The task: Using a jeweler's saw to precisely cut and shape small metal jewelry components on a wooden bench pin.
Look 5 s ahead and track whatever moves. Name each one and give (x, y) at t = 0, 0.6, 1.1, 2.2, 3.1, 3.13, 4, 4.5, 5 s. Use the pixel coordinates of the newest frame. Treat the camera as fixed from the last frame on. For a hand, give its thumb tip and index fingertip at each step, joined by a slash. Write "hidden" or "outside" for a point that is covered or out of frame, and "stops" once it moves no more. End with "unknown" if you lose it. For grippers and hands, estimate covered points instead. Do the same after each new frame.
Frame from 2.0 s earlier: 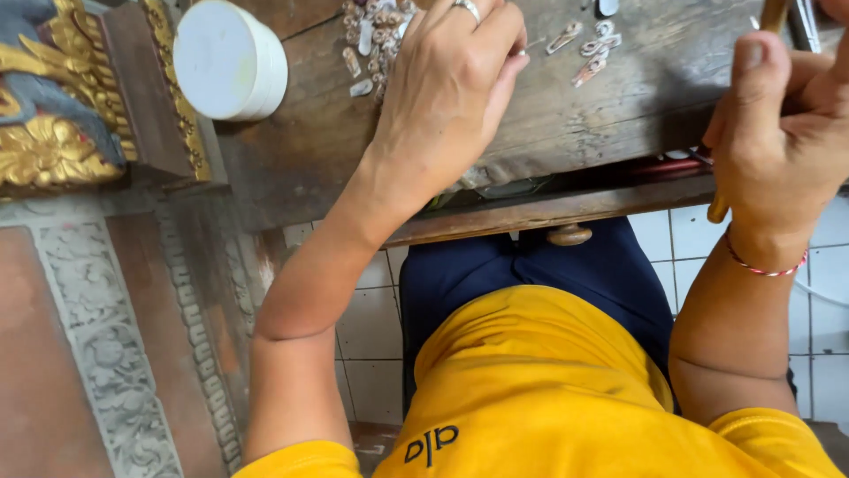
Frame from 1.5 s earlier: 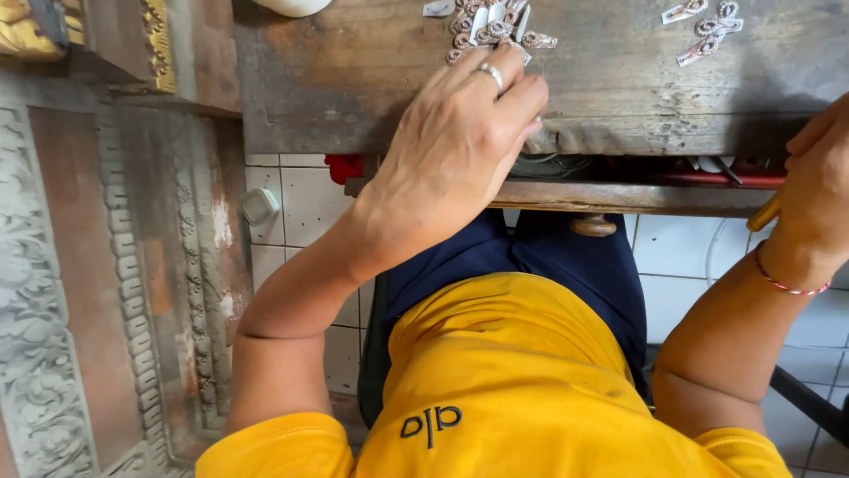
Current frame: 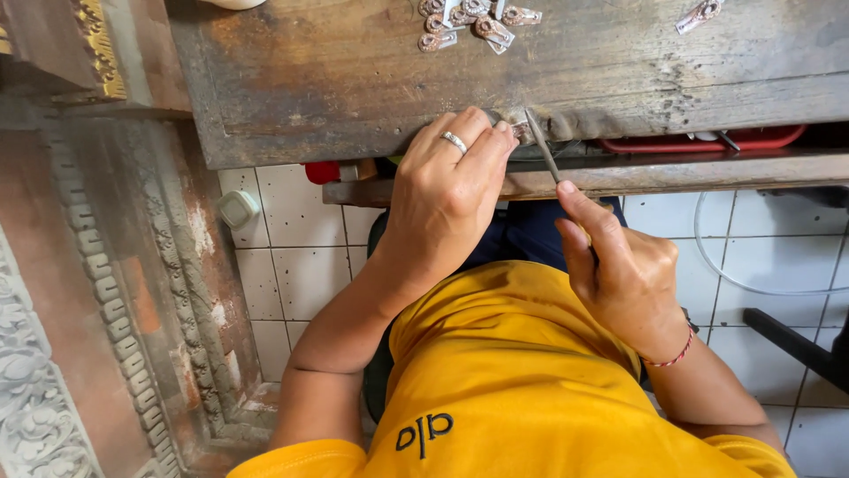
needle file with wooden handle: (556, 177) (538, 172) (553, 169) (563, 140) (540, 186) (540, 186) (539, 182) (535, 180) (558, 183)
left hand: (506, 133)/(504, 147) (488, 132)/(489, 167) (496, 127)/(494, 165) (504, 129)/(502, 161) (504, 126)/(500, 162) (502, 127)/(500, 163) (510, 125)/(502, 159) (514, 122)/(502, 158) (520, 127)/(503, 163)
right hand: (572, 223)/(568, 193) (554, 212)/(548, 185) (570, 217)/(567, 184) (570, 197)/(574, 157) (552, 225)/(550, 193) (552, 225)/(550, 193) (557, 224)/(551, 189) (549, 217)/(546, 186) (569, 229)/(571, 194)

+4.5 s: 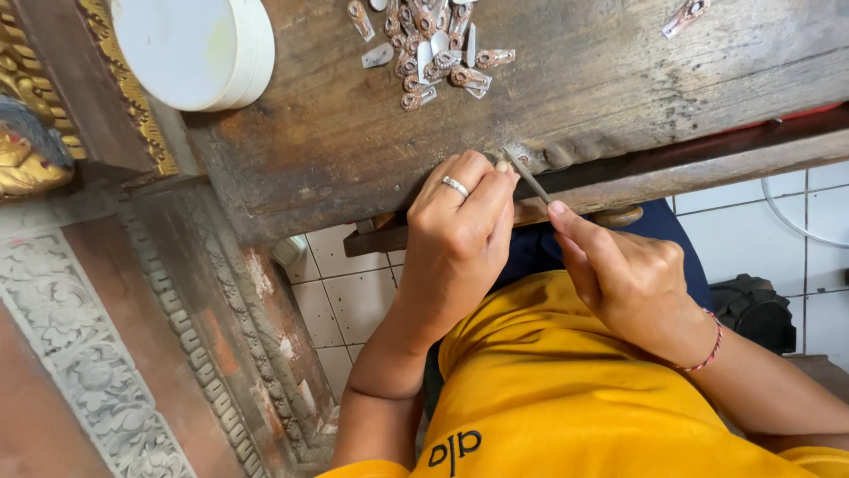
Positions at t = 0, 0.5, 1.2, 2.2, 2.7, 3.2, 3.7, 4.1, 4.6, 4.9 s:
needle file with wooden handle: (547, 199) (571, 198) (572, 188) (567, 211) (552, 201) (570, 166) (535, 164) (549, 196) (842, 35) outside
small ornate metal jewelry piece: (517, 161) (518, 161) (512, 159) (515, 161) (515, 158) (512, 158) (515, 157) (514, 154) (494, 126) hidden
left hand: (501, 165)/(496, 201) (509, 169)/(498, 206) (503, 166)/(496, 203) (506, 165)/(497, 203) (504, 164)/(497, 198) (503, 165)/(496, 202) (505, 163)/(498, 197) (503, 162)/(497, 196) (481, 139)/(481, 144) (518, 5)/outside
right hand: (568, 233)/(558, 204) (592, 242)/(586, 209) (591, 234)/(586, 201) (590, 249)/(580, 219) (572, 234)/(562, 207) (589, 216)/(583, 180) (562, 216)/(550, 176) (570, 236)/(561, 204) (827, 92)/outside outside

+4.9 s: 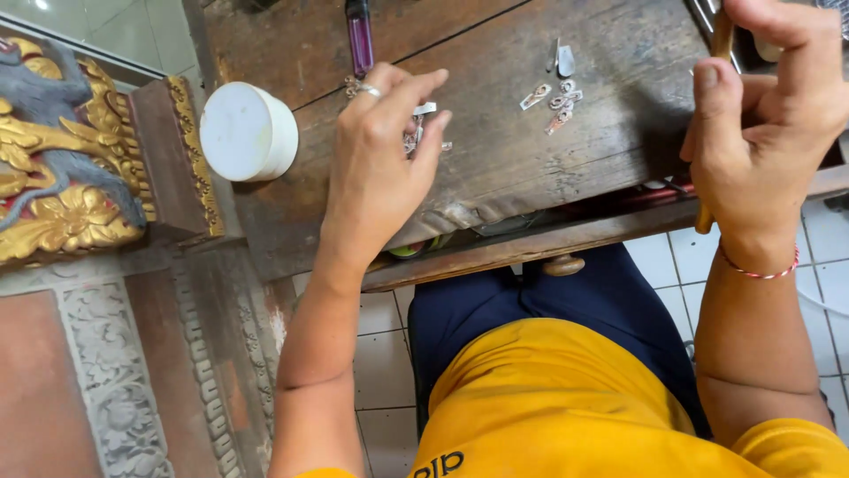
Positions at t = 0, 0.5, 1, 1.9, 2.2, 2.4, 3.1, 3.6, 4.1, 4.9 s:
needle file with wooden handle: (723, 33) (720, 20) (707, 79) (509, 222) (511, 242) (503, 236) (500, 234) (507, 242) (505, 245) (498, 233)
small ornate metal jewelry piece: (535, 97) (495, 154) (453, 215) (433, 226) (434, 229) (437, 228) (439, 222) stops
left hand: (440, 115)/(446, 76) (530, 94)/(525, 96) (460, 218)/(446, 219) (430, 227)/(428, 240) (430, 226)/(425, 248) stops
right hand: (712, 49)/(732, 11) (713, 59)/outside (719, 91)/(738, 44) (529, 258)/(518, 233) (531, 273)/(519, 251) (520, 266)/(511, 243) (515, 265)/(507, 242) (520, 269)/(513, 248) (518, 273)/(510, 251) (515, 264)/(506, 241)

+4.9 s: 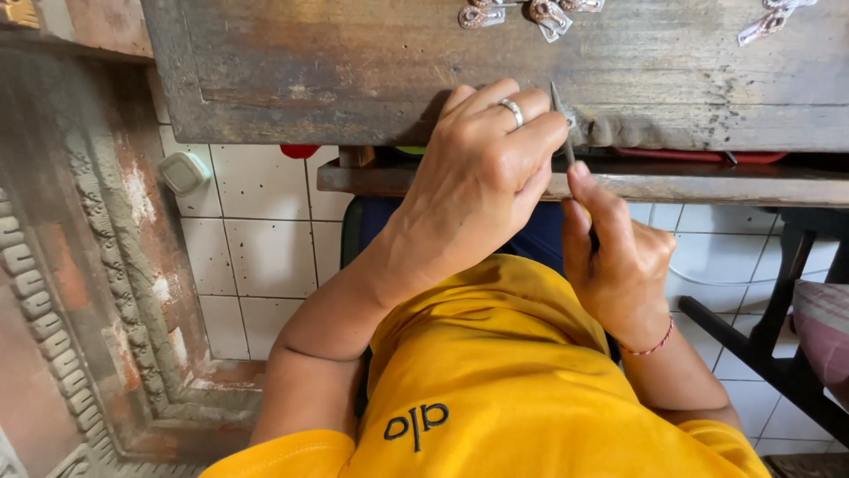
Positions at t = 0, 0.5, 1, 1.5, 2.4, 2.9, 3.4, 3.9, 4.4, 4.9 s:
needle file with wooden handle: (570, 158) (567, 144) (579, 187) (557, 145) (570, 183) (594, 129) (565, 180) (585, 175) (557, 146) (555, 167)
small ornate metal jewelry piece: (569, 119) (570, 116) (575, 121) (581, 114) (584, 122) (583, 124) (585, 121) (584, 134) stops
left hand: (536, 133)/(527, 163) (533, 138)/(529, 163) (534, 129)/(524, 166) (542, 123)/(540, 156) (551, 129)/(542, 162) (553, 132)/(545, 164) (546, 130)/(543, 166) (557, 137)/(543, 170) (563, 135)/(544, 170) (567, 131)/(544, 171)
right hand: (576, 202)/(582, 172) (576, 198)/(577, 166) (587, 230)/(593, 201) (568, 196)/(569, 162) (581, 230)/(582, 197) (593, 190)/(601, 147) (574, 222)/(573, 191) (594, 225)/(598, 191) (562, 196)/(565, 166) (567, 209)/(567, 177)

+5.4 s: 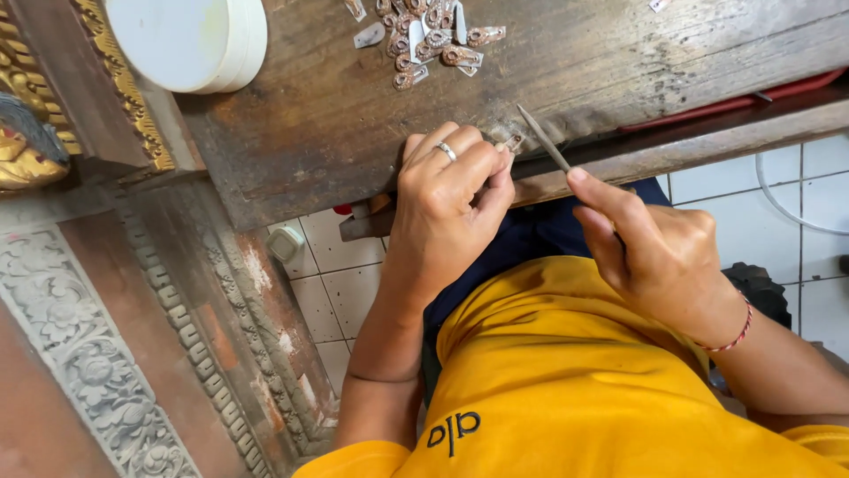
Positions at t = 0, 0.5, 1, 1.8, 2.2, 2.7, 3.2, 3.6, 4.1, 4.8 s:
needle file with wooden handle: (565, 166) (524, 157) (527, 162) (567, 192) (521, 158) (543, 135) (556, 188) stops
right hand: (586, 211)/(579, 179) (556, 197)/(538, 169) (560, 199)/(539, 173) (592, 229)/(581, 201) (556, 194)/(535, 166) (566, 187)/(557, 150) (583, 224)/(570, 193) (568, 217)/(554, 188) (564, 224)/(557, 194) (574, 227)/(564, 196)

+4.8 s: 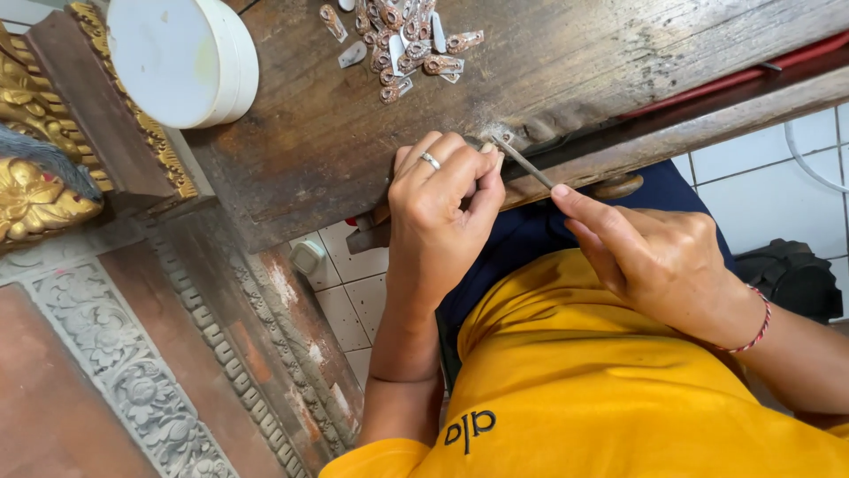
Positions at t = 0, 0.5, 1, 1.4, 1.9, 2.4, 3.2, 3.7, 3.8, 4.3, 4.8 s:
needle file with wooden handle: (549, 185) (544, 184) (562, 151) (541, 166) (525, 158) (516, 139) (518, 152) (530, 126) (550, 117) (620, 137) (687, 153)
small ornate metal jewelry piece: (500, 139) (498, 140) (497, 145) (496, 141) (501, 138) (499, 142) (498, 142) (498, 143) (498, 138) (516, 74) (556, 154)
left hand: (490, 149)/(473, 195) (487, 147)/(475, 191) (487, 151)/(471, 199) (487, 149)/(473, 192) (487, 147)/(475, 194) (486, 147)/(472, 194) (487, 148)/(478, 192) (485, 147)/(473, 193) (487, 148)/(472, 192) (468, 79)/(486, 103) (546, 163)/(536, 181)
right hand: (576, 220)/(562, 189) (568, 212)/(553, 185) (588, 193)/(575, 162) (570, 200)/(552, 174) (562, 201)/(539, 172) (552, 186)/(532, 153) (559, 188)/(532, 164) (561, 173)/(544, 135) (574, 171)/(560, 129) (636, 187)/(630, 142) (687, 205)/(702, 151)

